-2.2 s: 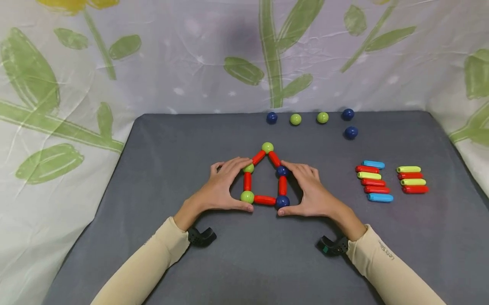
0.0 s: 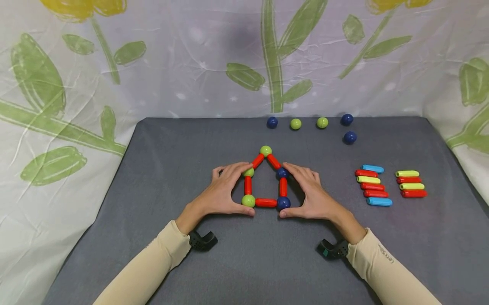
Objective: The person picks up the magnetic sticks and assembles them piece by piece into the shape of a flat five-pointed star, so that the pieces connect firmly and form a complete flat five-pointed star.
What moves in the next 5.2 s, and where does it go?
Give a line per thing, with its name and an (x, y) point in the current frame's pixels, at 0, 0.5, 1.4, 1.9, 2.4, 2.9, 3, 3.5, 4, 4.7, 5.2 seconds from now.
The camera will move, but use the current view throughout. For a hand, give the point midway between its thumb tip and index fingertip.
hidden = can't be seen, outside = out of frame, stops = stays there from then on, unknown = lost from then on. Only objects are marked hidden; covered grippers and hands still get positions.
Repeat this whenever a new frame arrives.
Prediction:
pentagon of red magnetic sticks and balls: (266, 181) (266, 181) (264, 178) (264, 176) (261, 171) (261, 168) stops
light blue magnetic stick: (373, 169) (373, 169) (370, 166) (330, 168) (315, 177) (288, 191) (287, 191) (281, 191) (281, 191) (281, 196) (273, 198)
red magnetic stick: (367, 174) (367, 174) (367, 174) (367, 174) (367, 174) (367, 174) (367, 174) (367, 174) (360, 171) (298, 178) (288, 179)
left hand: (248, 187) (252, 193) (248, 196) (248, 193) (246, 188) (247, 184) (247, 183) (243, 178) (246, 180) (247, 185) (242, 179)
right hand: (275, 188) (279, 177) (361, 161) (320, 164) (300, 179) (278, 194) (276, 194) (309, 169) (349, 170) (288, 178) (282, 180)

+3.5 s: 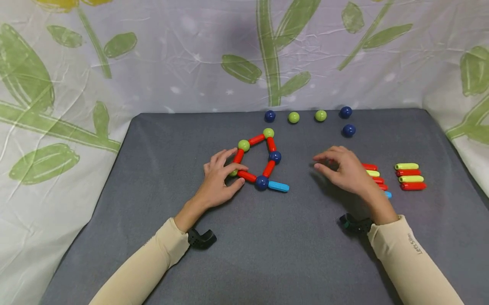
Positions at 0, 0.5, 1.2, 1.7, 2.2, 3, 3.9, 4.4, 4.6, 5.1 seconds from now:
pentagon of red magnetic sticks and balls: (256, 159) (257, 159) (257, 162) (258, 160) (256, 158) (254, 160) (254, 160) (247, 156) stops
light blue magnetic stick: (279, 186) (279, 186) (279, 192) (271, 193) (262, 191) (258, 191) (258, 190) (255, 184) stops
red magnetic stick: (368, 167) (360, 165) (297, 173) (286, 174) (279, 176) (272, 182) (271, 182) (267, 176) stops
dark blue magnetic ball: (348, 130) (348, 130) (348, 130) (348, 130) (348, 130) (348, 130) (348, 130) (335, 133) (315, 140) (284, 179)
left hand: (241, 174) (243, 176) (244, 181) (240, 175) (254, 189) (254, 190) (252, 189) (249, 184) stops
right hand: (308, 164) (348, 164) (286, 173) (280, 176) (275, 179) (266, 187) (326, 137) (327, 130) (308, 138) (277, 180)

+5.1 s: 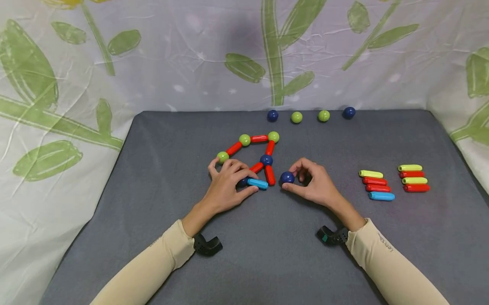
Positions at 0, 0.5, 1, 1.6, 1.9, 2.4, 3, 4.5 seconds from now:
pentagon of red magnetic sticks and balls: (250, 155) (251, 155) (259, 159) (252, 154) (252, 150) (253, 150) (256, 149) (259, 151)
light blue magnetic stick: (258, 183) (258, 185) (260, 190) (258, 183) (252, 180) (253, 180) (254, 180) (237, 173)
red magnetic stick: (270, 175) (270, 174) (275, 181) (271, 175) (266, 172) (266, 172) (267, 173) (252, 176)
dark blue magnetic ball: (287, 179) (274, 190) (275, 199) (274, 191) (265, 188) (266, 188) (266, 189) (240, 185)
yellow-green magnetic stick: (371, 174) (371, 174) (371, 174) (371, 174) (371, 174) (363, 171) (353, 167) (274, 175)
right hand: (280, 180) (268, 192) (267, 183) (266, 186) (265, 187) (322, 162) (338, 168) (350, 172)

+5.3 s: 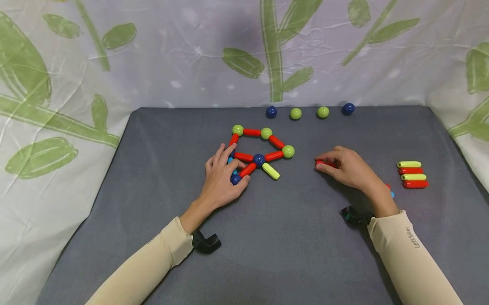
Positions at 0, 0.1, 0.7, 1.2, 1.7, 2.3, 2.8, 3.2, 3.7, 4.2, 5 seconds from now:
light blue magnetic stick: (233, 167) (233, 167) (243, 174) (239, 169) (237, 166) (233, 165) (232, 165) (233, 165) (230, 164) (227, 163) hidden
red magnetic stick: (248, 170) (248, 170) (259, 175) (255, 170) (253, 167) (247, 167) (248, 166) (248, 166) (242, 167) stops
dark blue magnetic ball: (235, 179) (235, 179) (247, 187) (245, 182) (243, 179) (236, 178) (237, 178) (237, 177) (232, 177) stops
yellow-green magnetic stick: (270, 171) (270, 171) (282, 174) (278, 167) (275, 164) (270, 166) (270, 165) (270, 165) (264, 167) stops
red magnetic stick: (324, 164) (325, 166) (302, 165) (295, 159) (292, 155) (287, 158) (287, 158) (287, 157) (283, 160) stops
dark blue magnetic ball: (348, 108) (348, 108) (348, 108) (348, 108) (348, 108) (348, 108) (343, 113) (337, 120) (321, 140) (298, 167) (284, 176)
left hand: (240, 173) (240, 173) (251, 185) (247, 179) (245, 175) (239, 173) (239, 173) (241, 172) (233, 168) stops
right hand: (310, 163) (309, 164) (294, 164) (305, 164) (327, 151) (337, 117) (332, 110) (326, 116) (310, 136) (291, 168) (272, 175)

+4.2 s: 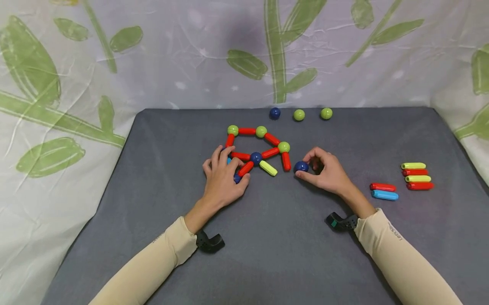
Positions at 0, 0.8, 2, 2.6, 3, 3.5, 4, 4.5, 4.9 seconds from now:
pentagon of red magnetic sticks and balls: (253, 143) (252, 143) (248, 149) (250, 149) (257, 149) (262, 151) (263, 152) (261, 149) (259, 147)
light blue magnetic stick: (231, 164) hidden hidden hidden (225, 152) (231, 142) (233, 140) (232, 136) (233, 132)
red magnetic stick: (245, 169) (244, 169) hidden (240, 169) (236, 162) (231, 154) (232, 152) (231, 147) (230, 144)
dark blue magnetic ball: (236, 179) (235, 179) hidden hidden hidden (218, 151) (220, 147) (219, 142) (219, 137)
yellow-green magnetic stick: (268, 168) (266, 169) (260, 176) (259, 175) (249, 176) (245, 172) (242, 167) (238, 162) (233, 160)
red magnetic stick: (286, 162) (284, 160) (275, 170) (274, 172) (265, 181) (256, 182) (254, 182) (250, 178) (247, 174)
dark blue magnetic ball: (301, 168) (288, 176) (271, 188) (270, 188) (251, 193) hidden hidden hidden hidden
red magnetic stick: (383, 187) (383, 187) (383, 187) (383, 187) (383, 187) (383, 187) (383, 187) (381, 186) (330, 171)
left hand: (239, 171) (237, 169) (254, 174) (237, 165) (237, 160) (251, 179) (257, 176) (251, 173) (246, 169)
right hand: (294, 168) (275, 175) (262, 187) (277, 160) (272, 172) (268, 179) (305, 173) (367, 183) (319, 170)

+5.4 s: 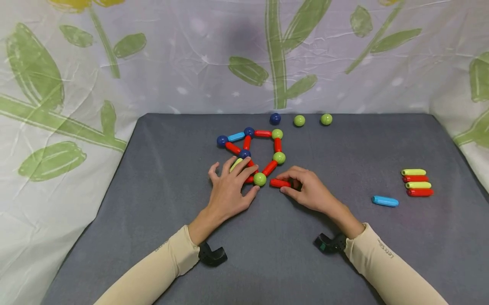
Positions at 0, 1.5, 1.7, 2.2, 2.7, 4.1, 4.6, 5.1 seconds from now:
red magnetic stick: (280, 184) hidden (277, 183) (277, 184) (276, 185) (272, 185) (270, 183) (266, 183)
light blue magnetic stick: (385, 201) (347, 188) (321, 179) (299, 169) (286, 171) (284, 175) (282, 174) (277, 172)
green magnetic ball: (326, 119) (326, 119) (326, 119) (326, 119) (326, 119) (311, 136) (296, 180) (283, 187)
right hand: (272, 183) (336, 190) (311, 181) (289, 170) (281, 175) (302, 135) (289, 181) (276, 188)

